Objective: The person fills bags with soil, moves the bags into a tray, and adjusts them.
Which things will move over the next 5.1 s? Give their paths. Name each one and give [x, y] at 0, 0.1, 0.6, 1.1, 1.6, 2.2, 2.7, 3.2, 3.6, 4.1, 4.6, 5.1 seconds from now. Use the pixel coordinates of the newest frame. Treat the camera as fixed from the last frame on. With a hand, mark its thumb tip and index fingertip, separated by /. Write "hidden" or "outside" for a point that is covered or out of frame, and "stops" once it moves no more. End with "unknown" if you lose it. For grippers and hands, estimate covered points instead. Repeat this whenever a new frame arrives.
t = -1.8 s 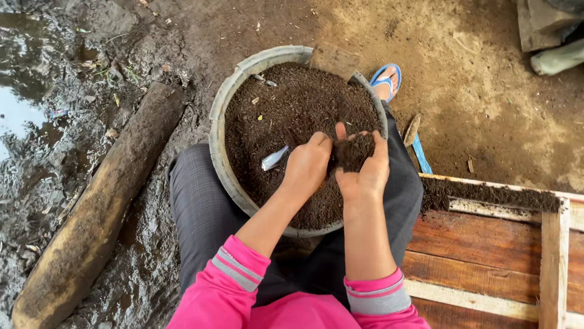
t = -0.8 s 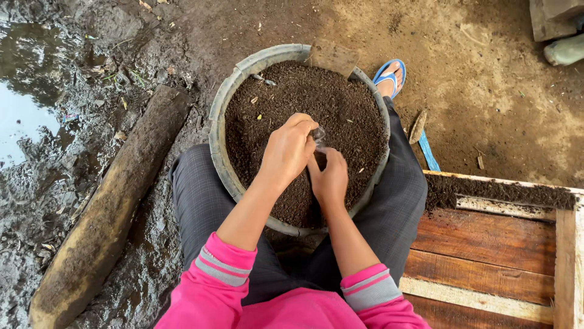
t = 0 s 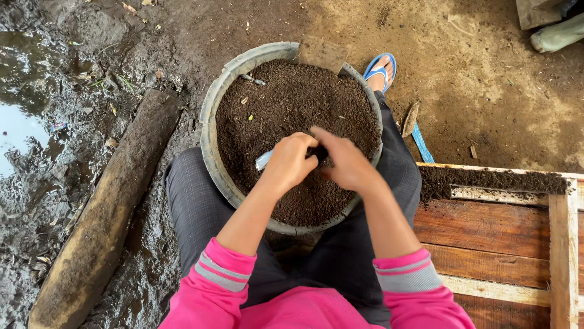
small clear plastic bag: [317, 153] [314, 156] [341, 143] [309, 157] [318, 154] [466, 182] hidden hidden hidden hidden hidden hidden
small clear plastic bag: hidden hidden [269, 145] [269, 145] [269, 145] [269, 145] [269, 145] [250, 148] [271, 146] [298, 141] [297, 137] [324, 152]
left hand: [312, 158]/[314, 146] [300, 149]/[304, 141] [315, 134]/[320, 132] [292, 135]/[316, 153] [301, 140]/[321, 148] [458, 220]/[461, 193] [447, 245]/[450, 238] [253, 148]/[226, 134] [253, 148]/[246, 128] [293, 149]/[292, 153] [285, 142]/[289, 141] [316, 158]/[318, 147]
right hand: [325, 165]/[315, 129] [311, 166]/[310, 149] [331, 142]/[333, 130] [315, 143]/[311, 150] [329, 125]/[325, 119] [457, 183]/[469, 179] [451, 193]/[454, 197] [301, 126]/[299, 111] [284, 134]/[279, 130] [303, 151]/[308, 143] [297, 148]/[309, 137] [346, 122]/[333, 130]

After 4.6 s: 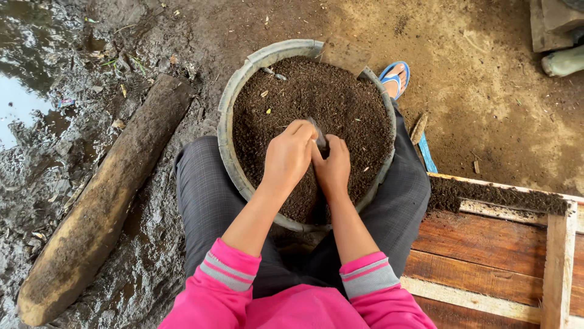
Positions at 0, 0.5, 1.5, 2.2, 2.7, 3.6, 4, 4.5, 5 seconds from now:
small clear plastic bag: [317, 133] [340, 152] [462, 208] hidden hidden hidden hidden hidden hidden
small clear plastic bag: hidden hidden hidden hidden hidden [300, 147] [290, 135] [304, 127] [339, 130]
left hand: [306, 137]/[310, 137] [332, 157]/[335, 147] [432, 241]/[444, 232] [447, 246]/[446, 240] [299, 153]/[290, 135] [302, 150]/[293, 153] [276, 132]/[274, 126] [287, 125]/[290, 116] [328, 138]/[333, 134]
right hand: [314, 145]/[326, 136] [367, 124]/[354, 131] [462, 212]/[469, 213] [456, 208]/[458, 209] [319, 128]/[316, 116] [306, 146]/[302, 147] [322, 135]/[317, 133] [318, 138]/[314, 134] [358, 134]/[348, 137]

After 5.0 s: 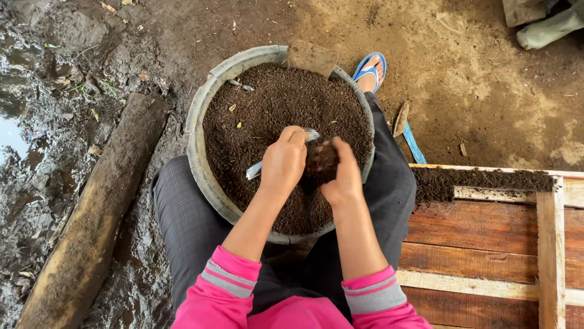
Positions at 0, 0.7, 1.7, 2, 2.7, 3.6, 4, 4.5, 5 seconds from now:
small clear plastic bag: [310, 135] [323, 157] [316, 163] [361, 161] [453, 197] hidden hidden hidden hidden
small clear plastic bag: hidden hidden hidden hidden hidden hidden [301, 153] [304, 176] [292, 147]
left hand: [300, 144]/[305, 139] [311, 167]/[316, 153] [312, 166]/[314, 155] [313, 138]/[313, 127] [434, 245]/[431, 241] [240, 145]/[243, 138] [296, 158]/[293, 137] [300, 164]/[302, 155] [298, 158]/[296, 158]
right hand: [330, 137]/[321, 141] [321, 158]/[320, 153] [315, 176]/[316, 137] [350, 165]/[357, 152] [448, 198]/[453, 197] [291, 149]/[293, 144] [313, 154]/[313, 152] [306, 161]/[309, 164] [300, 167]/[303, 159]

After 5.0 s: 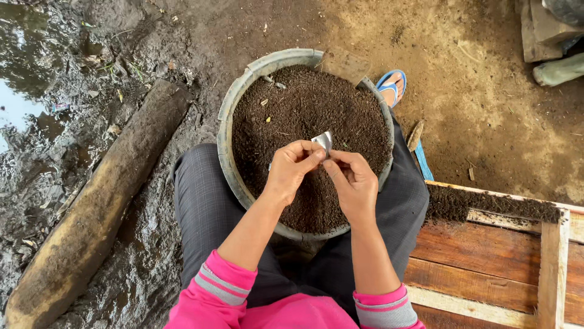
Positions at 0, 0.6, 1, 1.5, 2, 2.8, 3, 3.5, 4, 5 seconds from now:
small clear plastic bag: [322, 143] [318, 160] [320, 142] [341, 157] [354, 169] [468, 220] hidden hidden hidden hidden
small clear plastic bag: hidden hidden hidden hidden hidden hidden hidden hidden [289, 151] [272, 151]
left hand: [326, 154]/[323, 154] [313, 162]/[309, 155] [309, 141]/[315, 138] [328, 166]/[331, 156] [337, 148]/[337, 136] [445, 263]/[444, 259] [449, 254]/[461, 248] [286, 169]/[283, 167] [296, 158]/[288, 163] [261, 147]/[262, 143]
right hand: [328, 162]/[332, 156] [332, 161]/[330, 159] [319, 151]/[323, 149] [358, 137]/[348, 138] [348, 176]/[351, 160] [465, 222]/[468, 224] [470, 213]/[473, 221] [305, 146]/[305, 137] [294, 164]/[293, 158] [310, 141]/[305, 140]

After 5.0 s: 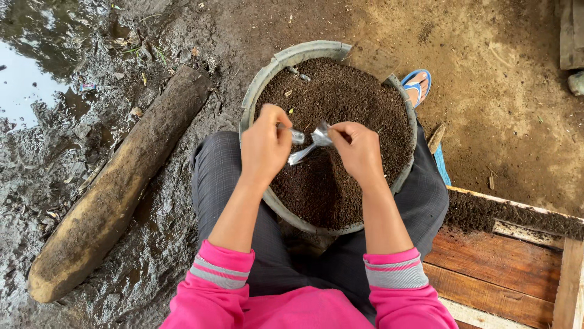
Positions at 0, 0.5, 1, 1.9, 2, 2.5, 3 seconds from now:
small clear plastic bag: [295, 136] [292, 125] [352, 130] [379, 167] [420, 174] [343, 147] [356, 153]
left hand: [284, 131]/[286, 127] [278, 128]/[280, 121] [341, 135]/[346, 128] [370, 149]/[368, 143] [406, 155]/[404, 148] [330, 130]/[350, 141] [340, 139]/[358, 155]
right hand: [332, 130]/[327, 128] [323, 140]/[314, 135] [350, 142]/[348, 148] [369, 176]/[376, 160] [407, 177]/[417, 161] [348, 150]/[360, 153] [414, 117]/[404, 127]

